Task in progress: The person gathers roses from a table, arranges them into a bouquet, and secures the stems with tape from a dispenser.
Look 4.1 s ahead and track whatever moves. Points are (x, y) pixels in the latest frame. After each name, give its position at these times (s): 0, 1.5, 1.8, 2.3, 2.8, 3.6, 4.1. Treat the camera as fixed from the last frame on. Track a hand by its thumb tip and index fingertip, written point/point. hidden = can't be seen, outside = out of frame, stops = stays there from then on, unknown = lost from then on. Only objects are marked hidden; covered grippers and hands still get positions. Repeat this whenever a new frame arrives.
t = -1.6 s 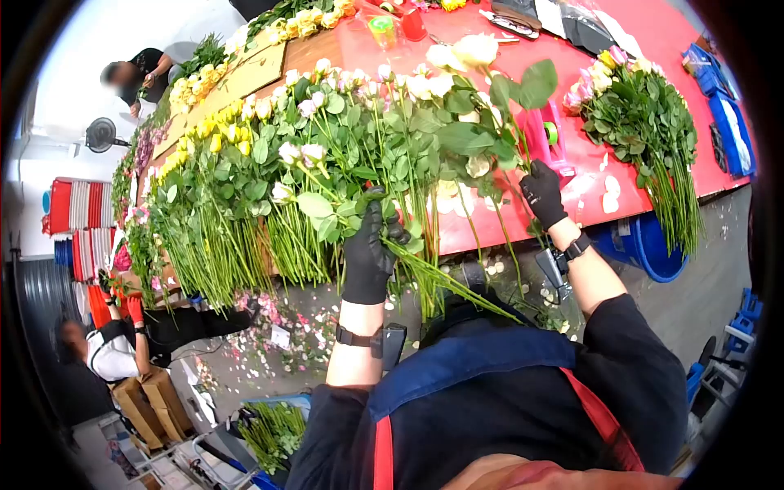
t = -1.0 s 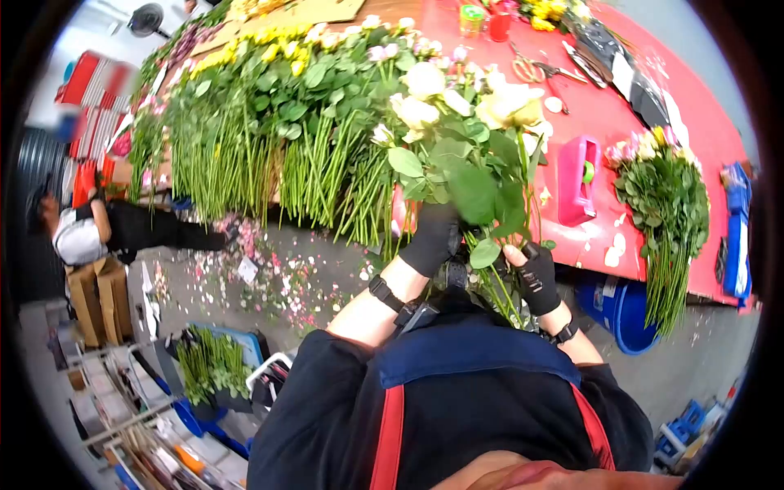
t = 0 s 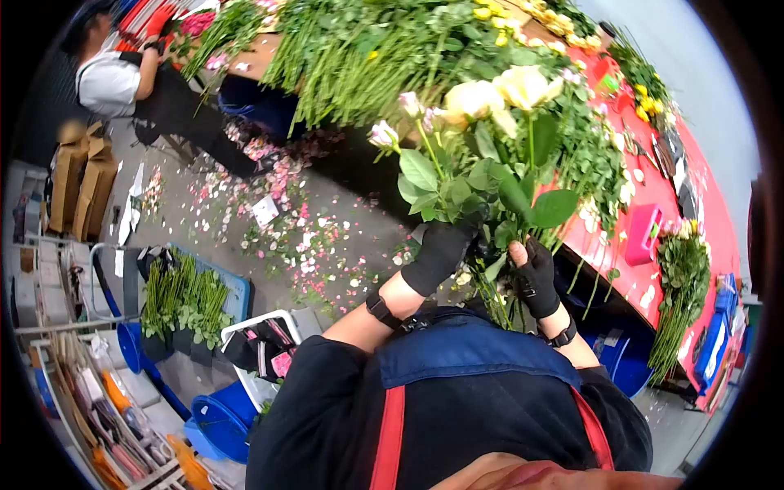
mixed rose bouquet: (484, 184) (388, 34) (404, 40) (385, 42) (363, 44) (382, 53) hidden
left hand: (480, 222)/(479, 213) (399, 51)/(403, 59) (410, 51)/(420, 63) (390, 54)/(401, 57) (373, 55)/(382, 60) (377, 51)/(403, 65) unknown
right hand: (509, 243)/(516, 259) (553, 110)/(557, 120) (543, 113)/(549, 120) (466, 88)/(471, 90) (475, 83)/(481, 86) (403, 112)/(407, 107) (478, 99)/(484, 100)

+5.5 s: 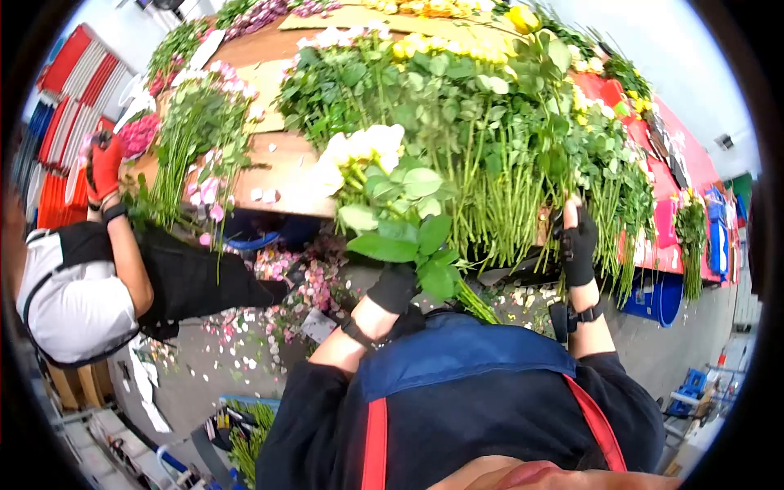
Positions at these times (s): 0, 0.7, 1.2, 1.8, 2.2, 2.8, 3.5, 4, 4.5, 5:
mixed rose bouquet: hidden (370, 236) (331, 266) (332, 251) (493, 258) (638, 362) (648, 359) (655, 324) (669, 305) (683, 314)
right hand: (568, 204)/(564, 194) (443, 289)/(444, 281) (382, 124)/(401, 124) (440, 228)/(435, 221) (520, 316)/(518, 298) unknown

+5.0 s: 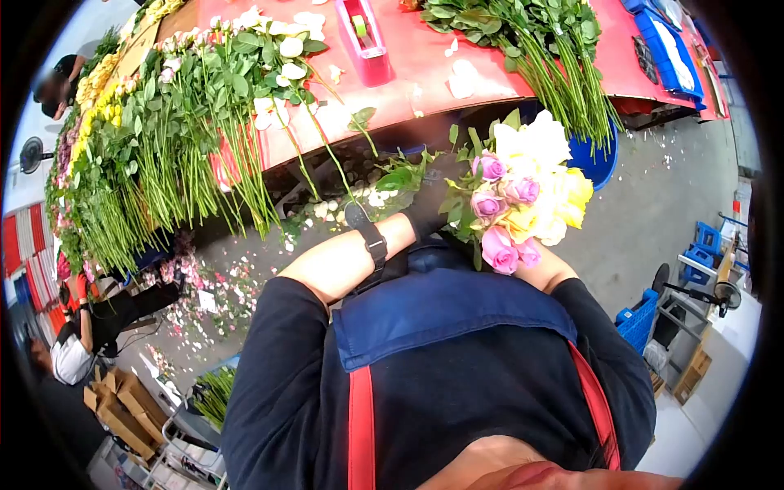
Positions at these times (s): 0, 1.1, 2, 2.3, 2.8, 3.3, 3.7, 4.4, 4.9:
mixed rose bouquet: (508, 196) (395, 215) (265, 122) (296, 97) (339, 95) (346, 105) (337, 119) (321, 117) (368, 112)
left hand: (472, 187)/(477, 173) (376, 214)/(390, 203) (269, 116)/(290, 102) (335, 171)/(327, 133) (374, 99)/(361, 94) (401, 115)/(369, 106) (376, 105)/(356, 103) (345, 110)/(325, 130) (382, 124)/(398, 127)
right hand: (471, 207)/(474, 182) (465, 130)/(490, 98) (345, 151)/(348, 122) (366, 120)/(361, 102) (367, 54)/(373, 50) (392, 85)/(389, 65) (382, 96)/(381, 94) (399, 97)/(393, 101) (372, 102)/(356, 52)

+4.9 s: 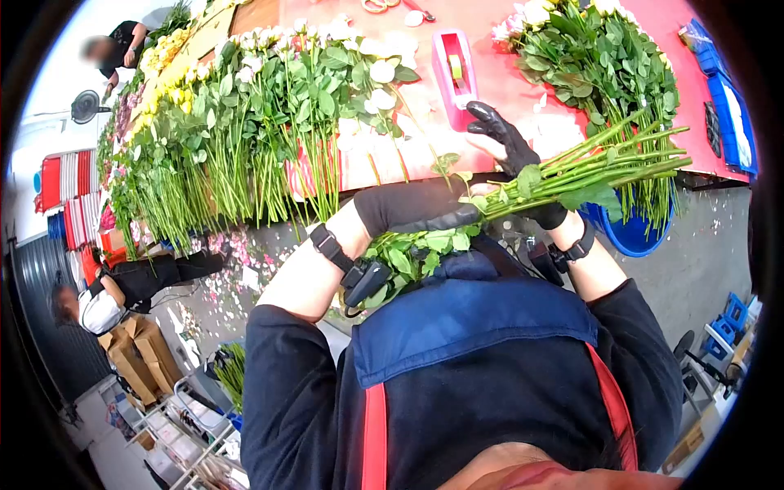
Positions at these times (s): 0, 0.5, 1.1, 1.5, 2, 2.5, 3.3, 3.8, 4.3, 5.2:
mixed rose bouquet: (472, 218) (483, 223) (487, 244) (481, 244) (479, 189) (472, 180) (635, 97) (617, 77) stops
bunch of cream, pink and yellow roses: hidden hidden hidden hidden hidden hidden hidden (390, 91) (363, 93) (303, 92)
left hand: (479, 222)/(489, 217) (473, 231)/(476, 230) (473, 252)/(475, 250) (488, 248)/(491, 243) (483, 221)/(489, 211) (512, 202)/(500, 173) (556, 164)/(558, 148) (408, 132)/(382, 136) (310, 125)/(296, 115) (305, 121)/(294, 114)
right hand: (470, 187)/(465, 135) (500, 180)/(493, 167) (519, 206)/(519, 153) (517, 229)/(500, 210) (521, 224)/(519, 219) (555, 233)/(549, 204) (665, 140)/(670, 130) (527, 149)/(525, 139) (388, 145)/(393, 148) (330, 161)/(343, 166)

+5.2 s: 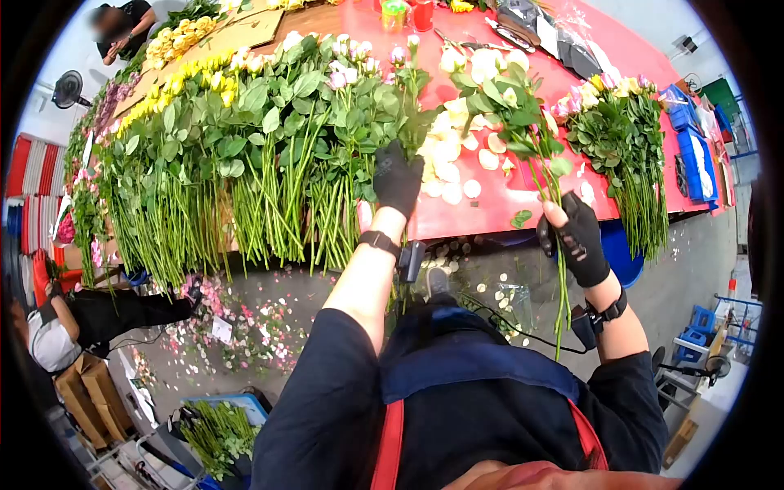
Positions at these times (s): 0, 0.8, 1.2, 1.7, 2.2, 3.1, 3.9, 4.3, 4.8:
bunch of cream, pink and yellow roses: (524, 129) (446, 193) (403, 237) (368, 286) (374, 276) (343, 282) (219, 299) (202, 312) (188, 267)
left hand: (418, 154)/(401, 143) (479, 219)/(484, 201) (412, 238)/(429, 221) (375, 296)/(378, 276) (374, 284)/(379, 265) (360, 289)/(367, 266) (239, 318)/(259, 310) (233, 318)/(247, 310) (211, 271)/(224, 260)
right hand: (550, 203)/(547, 210) (510, 276)/(504, 257) (487, 297)/(478, 280) (394, 192)/(406, 191) (468, 167)/(472, 164) (467, 180)/(474, 176) (292, 352)/(277, 341) (259, 357)/(246, 333) (391, 188)/(402, 188)

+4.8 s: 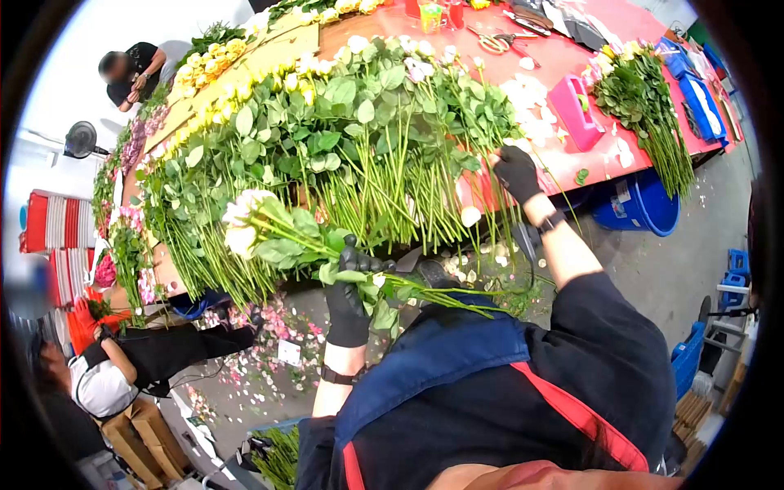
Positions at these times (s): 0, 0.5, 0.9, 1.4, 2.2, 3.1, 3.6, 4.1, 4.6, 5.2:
bunch of cream, pink and yellow roses: (318, 251) (322, 199) (276, 235) (202, 270) (212, 232) (201, 248) (187, 280) (170, 278) (156, 293) (154, 314)
left hand: (343, 253)/(354, 241) (344, 200)/(358, 195) (288, 238)/(304, 225) (215, 283)/(226, 271) (221, 237)/(238, 229) (208, 258)/(226, 245) (197, 279)/(204, 282) (172, 287)/(183, 284) (159, 304)/(169, 303) (154, 316)/(164, 308)
right hand: (492, 158)/(498, 158) (425, 245)/(423, 239) (373, 157)/(394, 162) (392, 131)/(410, 137) (339, 180)/(345, 177) (257, 283)/(249, 270) (227, 211)/(247, 207) (183, 254)/(187, 249) (172, 324)/(174, 319) (151, 246)/(165, 234)

